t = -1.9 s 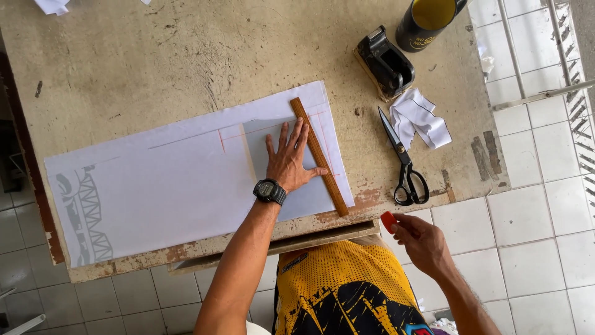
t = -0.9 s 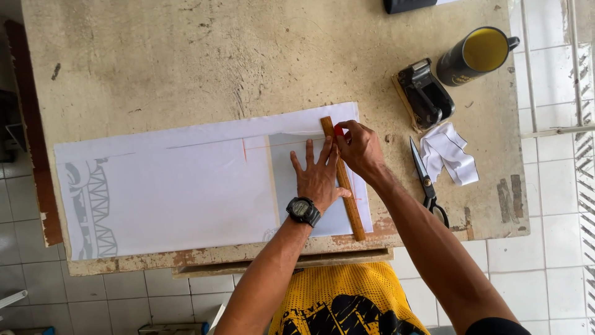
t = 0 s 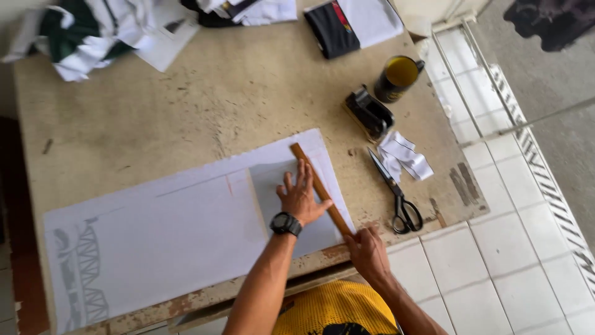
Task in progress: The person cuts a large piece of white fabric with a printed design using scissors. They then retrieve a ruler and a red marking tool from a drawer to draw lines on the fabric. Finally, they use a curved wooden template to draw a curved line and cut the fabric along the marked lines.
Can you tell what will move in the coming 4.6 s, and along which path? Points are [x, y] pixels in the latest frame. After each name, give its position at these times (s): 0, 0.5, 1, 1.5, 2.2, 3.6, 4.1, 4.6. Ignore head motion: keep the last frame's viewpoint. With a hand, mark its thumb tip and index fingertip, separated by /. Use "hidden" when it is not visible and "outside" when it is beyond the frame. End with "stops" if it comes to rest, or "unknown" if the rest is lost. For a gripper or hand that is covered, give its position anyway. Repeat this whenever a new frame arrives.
straight wooden ruler: [322, 191] [338, 184] [360, 144] stops
wooden drawer: [293, 288] [293, 288] [282, 285] [283, 269] [295, 322] [303, 315] [303, 315] [299, 321]
curved wooden template: hidden hidden hidden hidden hidden hidden [273, 290] outside
left hand: [332, 202]/[307, 164] [319, 196]/[297, 163] [299, 312]/[294, 300] [306, 300]/[295, 281] outside [301, 298]/[289, 296] [291, 314]/[280, 318] outside
right hand: [348, 238]/[356, 243] [347, 235]/[365, 225] [378, 196]/[379, 194] outside outside [444, 333]/[445, 325] [429, 326]/[429, 317] [399, 320]/[404, 310]

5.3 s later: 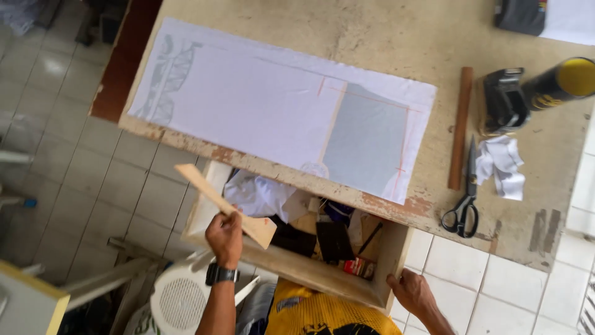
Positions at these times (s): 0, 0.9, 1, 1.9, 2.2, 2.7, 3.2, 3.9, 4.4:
curved wooden template: [228, 207] [369, 151] [368, 132] [359, 104] [360, 103] [362, 96] [363, 93] [346, 102] [342, 101]
left hand: [236, 214]/[239, 220] [355, 162]/[364, 132] [338, 111]/[324, 77] [322, 94]/[305, 85] [323, 94]/[307, 85] [334, 95]/[314, 78] [347, 109]/[317, 76] [341, 108]/[318, 85] [339, 107]/[318, 84]
right hand: [391, 277]/[405, 290] [441, 164]/[434, 167] [443, 155]/[438, 158] [409, 129]/[417, 123] [409, 129]/[417, 123] [410, 131]/[417, 123] [418, 125]/[422, 114] [339, 76]/[335, 71] [328, 78]/[328, 68]

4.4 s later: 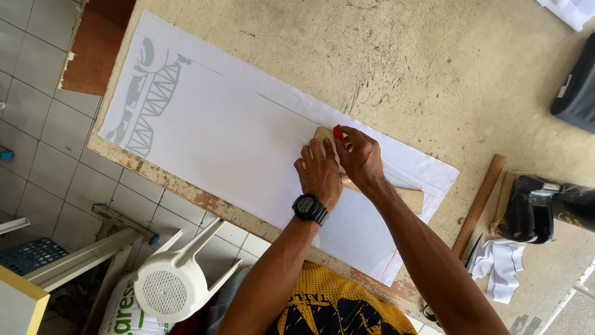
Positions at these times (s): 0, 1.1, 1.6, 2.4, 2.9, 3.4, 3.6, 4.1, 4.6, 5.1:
red tailor's chalk: [338, 133] [410, 182] [389, 183] hidden hidden [496, 310] [489, 307] [493, 311] stops
curved wooden template: [350, 182] [357, 181] [355, 182] [362, 184] [367, 176] [436, 93] stops
black tailor's scissors: [471, 261] [471, 261] [471, 261] [471, 261] [471, 261] [471, 261] [471, 261] [456, 289] [346, 329] [346, 295]
large white printed fabric: [270, 151] [270, 151] [270, 151] [270, 151] [270, 151] [270, 151] [270, 151] [270, 151] [270, 151] [294, 155]
left hand: [345, 174]/[326, 141] [407, 223]/[416, 201] [413, 229]/[413, 203] [327, 169]/[320, 150] [321, 154]/[319, 150] [366, 135]/[361, 115] [374, 184]/[373, 168] [349, 222]/[354, 214] [351, 247]/[358, 243] [349, 266]/[359, 267]
right hand: [338, 141]/[341, 127] [417, 185]/[413, 181] [398, 187]/[390, 183] [415, 217]/[414, 212] [432, 286]/[434, 270] [506, 309]/[514, 305] [493, 302]/[499, 300] [428, 310]/[453, 298] outside [321, 314]/[331, 310]

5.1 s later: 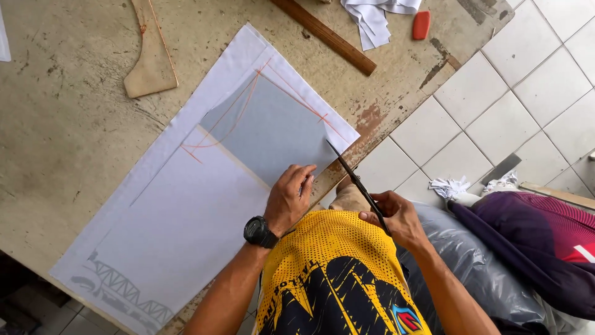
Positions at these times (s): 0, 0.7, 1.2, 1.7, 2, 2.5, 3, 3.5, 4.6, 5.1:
black tailor's scissors: [357, 182] [356, 181] [350, 179] [353, 196] [350, 197] [340, 194] [337, 192] [333, 190] [318, 171] [355, 168]
large white printed fabric: [205, 186] [203, 188] [200, 185] [198, 185] [197, 186] [200, 180] [203, 180] [204, 181] [211, 174] [194, 213]
left hand: [309, 178]/[315, 167] [306, 177]/[311, 167] [320, 180]/[327, 171] [391, 172]/[393, 128] [388, 178]/[393, 128] [387, 171]/[396, 128] [388, 167]/[395, 126] [383, 171]/[391, 127] [375, 155]/[389, 111] [327, 84]/[332, 72]
right hand: [360, 217]/[371, 200] [358, 215]/[372, 205] [348, 210]/[362, 198] [339, 209]/[357, 200] [336, 210]/[353, 205] [319, 204]/[337, 198] [324, 201]/[341, 196] [319, 200]/[336, 197] [301, 179]/[322, 182] [335, 202]/[348, 190]

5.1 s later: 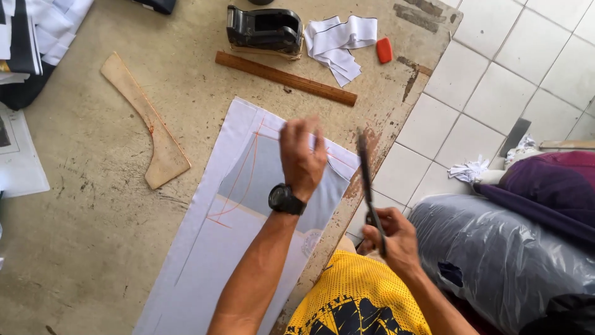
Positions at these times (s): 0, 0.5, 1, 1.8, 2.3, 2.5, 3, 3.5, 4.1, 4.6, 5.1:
black tailor's scissors: [367, 191] [452, 206] [427, 130] [352, 162] [376, 169] [370, 168] [331, 154] [357, 162] [356, 167] [346, 160] [336, 158]
large white printed fabric: [237, 237] [237, 237] [237, 237] [237, 237] [237, 237] [229, 282] [227, 281] stops
small white fabric offcut: [344, 162] [365, 111] hidden hidden hidden hidden hidden hidden hidden hidden hidden
left hand: [318, 128]/[319, 117] [361, 100]/[355, 106] [325, 145]/[324, 141] [372, 177]/[374, 165] [372, 124]/[341, 103] [377, 124]/[333, 94] [388, 121]/[352, 96] [363, 117]/[318, 89] [355, 110]/[317, 85] [349, 114]/[306, 86] [334, 105]/[298, 79]
right hand: [359, 230]/[368, 214] [452, 248]/[439, 223] [457, 161]/[441, 133] [383, 191]/[388, 173] [376, 192]/[386, 174] [378, 192]/[389, 173] [374, 187]/[388, 181] [368, 186]/[377, 166] [346, 184]/[358, 166] [353, 185]/[364, 167] [339, 182]/[352, 162]

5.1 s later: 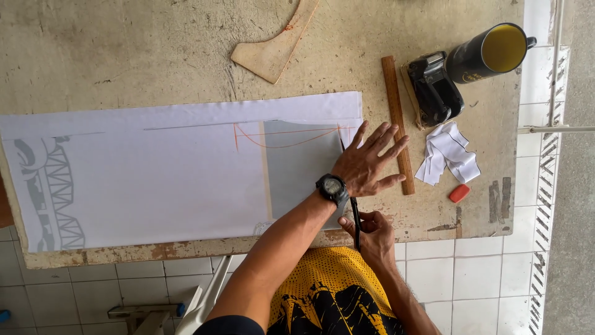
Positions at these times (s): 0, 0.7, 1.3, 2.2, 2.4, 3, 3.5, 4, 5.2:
black tailor's scissors: [354, 205] [353, 195] [352, 186] [355, 172] [397, 228] [510, 192] [590, 165] outside [395, 112]
black tape dispenser: [433, 90] [433, 90] [433, 90] [433, 90] [433, 90] [436, 82] [406, 23] outside outside
large white printed fabric: [186, 175] [185, 176] [185, 173] [182, 170] [184, 172] [198, 176] stops
left hand: [403, 180]/[408, 139] [404, 169]/[408, 126] [403, 157]/[408, 113] [386, 113]/[384, 78] [353, 145]/[341, 141] [426, 123]/[468, 96] [401, 45]/[429, 7] [496, 97]/[492, 16] [375, 149]/[344, 140]
right hand: [338, 221]/[356, 219] [339, 210]/[356, 209] [337, 199]/[353, 199] [348, 198]/[361, 199] [399, 264]/[403, 265] [516, 236]/[509, 219] outside/[577, 193] outside/[589, 162] [436, 116]/[422, 108]

